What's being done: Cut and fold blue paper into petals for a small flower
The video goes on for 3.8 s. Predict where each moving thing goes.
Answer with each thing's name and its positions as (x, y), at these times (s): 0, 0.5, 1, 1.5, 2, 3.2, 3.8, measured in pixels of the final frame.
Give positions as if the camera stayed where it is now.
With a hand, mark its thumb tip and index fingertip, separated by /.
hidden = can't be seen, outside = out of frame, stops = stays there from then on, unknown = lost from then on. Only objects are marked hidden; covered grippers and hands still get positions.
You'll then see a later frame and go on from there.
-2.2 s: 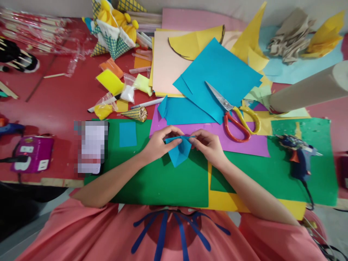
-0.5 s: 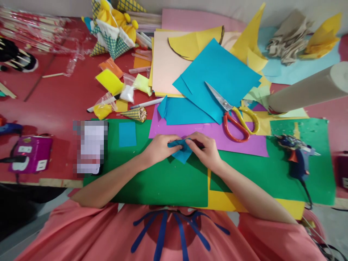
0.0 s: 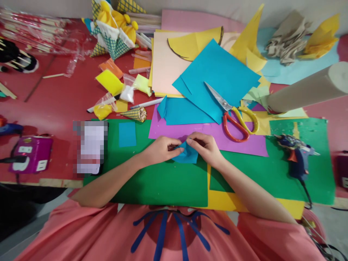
folded blue paper piece: (186, 152) (180, 140) (179, 142) (179, 146) (183, 145) (187, 142) (190, 144)
left hand: (184, 149)/(175, 155) (181, 136)/(180, 138) (183, 139)/(173, 145) (178, 135)/(178, 135) (178, 135)/(175, 136) (183, 141)/(182, 142) (182, 143)/(181, 150)
right hand: (186, 140)/(185, 145) (188, 137)/(186, 141) (185, 142)/(185, 146) (185, 143)/(186, 149) (189, 141)/(185, 141) (189, 140)/(188, 138) (191, 137)/(191, 139)

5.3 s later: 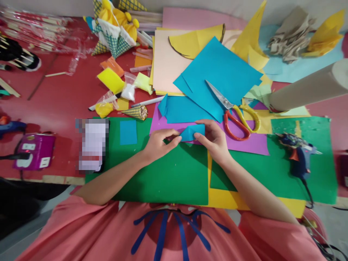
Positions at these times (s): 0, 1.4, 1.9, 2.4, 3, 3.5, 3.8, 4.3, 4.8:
folded blue paper piece: (192, 133) (187, 144) (188, 145) (188, 143) (184, 140) (185, 139) (185, 132) stops
left hand: (181, 137)/(180, 139) (181, 135)/(183, 136) (182, 137)/(184, 136) (181, 139)/(185, 137) (182, 140)/(184, 140) (181, 136)/(181, 136) (182, 135)/(178, 131) stops
right hand: (194, 134)/(195, 123) (191, 150)/(181, 133) (192, 148)/(181, 136) (190, 142)/(188, 137) (189, 141)/(188, 138) (194, 135)/(190, 127) (186, 143)/(189, 126) (186, 141)/(188, 125) (186, 140)/(190, 122)

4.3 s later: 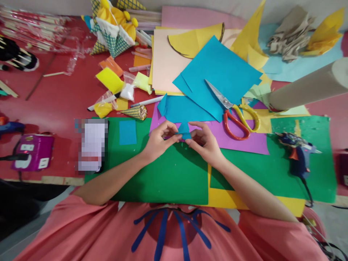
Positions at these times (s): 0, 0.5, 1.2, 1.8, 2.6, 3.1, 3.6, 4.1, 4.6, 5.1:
folded blue paper piece: (184, 131) (184, 131) (187, 135) (189, 135) (186, 137) (186, 136) (182, 137) stops
left hand: (183, 135)/(176, 133) (183, 136)/(176, 133) (182, 137)/(179, 134) (182, 141)/(185, 140) (185, 143)/(181, 143) (184, 141)/(182, 137) (181, 139)/(180, 138) (182, 138)/(180, 139) (183, 135)/(179, 137) (184, 139)/(182, 140)
right hand: (185, 141)/(188, 125) (185, 140)/(190, 122) (189, 138)/(186, 126) (193, 134)/(192, 134) (188, 140)/(188, 136) (186, 142)/(186, 139) (186, 141)/(188, 136) (187, 138)/(188, 139) (182, 145)/(185, 147) (187, 139)/(188, 140)

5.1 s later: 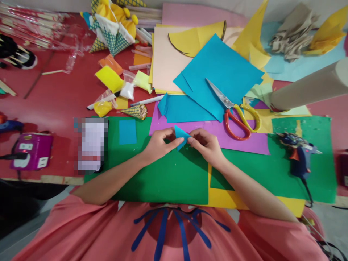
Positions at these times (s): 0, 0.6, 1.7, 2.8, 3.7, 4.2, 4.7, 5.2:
folded blue paper piece: (181, 137) (182, 141) (188, 138) (186, 133) (198, 113) stops
folded blue paper piece: (163, 105) (163, 105) (163, 105) (163, 105) (163, 104) (187, 117) (191, 134) (183, 138)
left hand: (185, 139)/(183, 139) (183, 141)/(183, 137) (184, 138)/(180, 142) (182, 134)/(176, 142) (173, 126)/(171, 112) (178, 135)/(183, 116) (182, 137)/(181, 125) (184, 139)/(182, 120)
right hand: (188, 139)/(188, 139) (188, 139)/(187, 140) (188, 139)/(190, 143) (188, 140)/(190, 133) (199, 129)/(194, 119) (194, 133)/(192, 127) (193, 135)/(195, 140) (188, 138)/(190, 142)

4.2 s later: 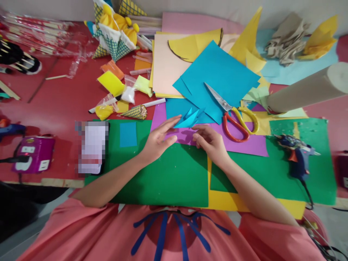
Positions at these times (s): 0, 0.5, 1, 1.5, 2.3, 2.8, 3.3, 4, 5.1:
folded blue paper piece: (186, 120) (190, 136) (182, 140) (181, 141) (182, 141) (181, 141) (182, 142) (182, 142) (181, 146)
left hand: (177, 137)/(182, 119) (181, 139)/(181, 128) (184, 142)/(181, 123) (185, 142)/(179, 143) (184, 141)/(180, 144) (184, 143)/(182, 144) (184, 142)/(182, 143) (183, 143)/(181, 140) (182, 145)/(187, 143)
right hand: (193, 135)/(191, 129) (192, 138)/(194, 142) (188, 140)/(189, 145) (186, 143)/(189, 145) (187, 142)/(190, 144) (186, 144)/(189, 145) (187, 143)/(191, 144) stops

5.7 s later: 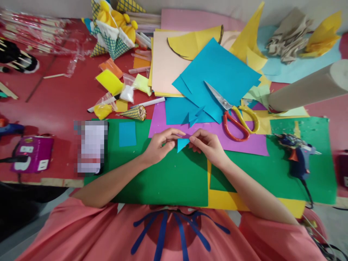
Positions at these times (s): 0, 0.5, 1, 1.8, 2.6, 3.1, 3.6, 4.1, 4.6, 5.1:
folded blue paper piece: (194, 116) (194, 116) (194, 116) (194, 116) (194, 116) (194, 116) (194, 116) (198, 118) (188, 134) (184, 137)
folded blue paper piece: (182, 144) (181, 146) (181, 147) (183, 142) (184, 144) (186, 144) (174, 127) (169, 125) (163, 122) (163, 122)
left hand: (178, 140)/(185, 136) (184, 140)/(182, 143) (185, 141)/(183, 144) (188, 147)/(182, 148) (181, 142)/(179, 147) (182, 144)/(179, 148) (171, 124)/(168, 128) (179, 140)/(182, 136) (180, 137)/(174, 135) (182, 137)/(175, 143)
right hand: (189, 137)/(191, 143) (187, 139)/(189, 144) (185, 142)/(187, 145) (186, 141)/(188, 143) (185, 143)/(187, 145) (188, 141)/(189, 144) (194, 135)/(187, 125) (205, 132)/(201, 118) (194, 137)/(194, 125) (190, 137)/(191, 130)

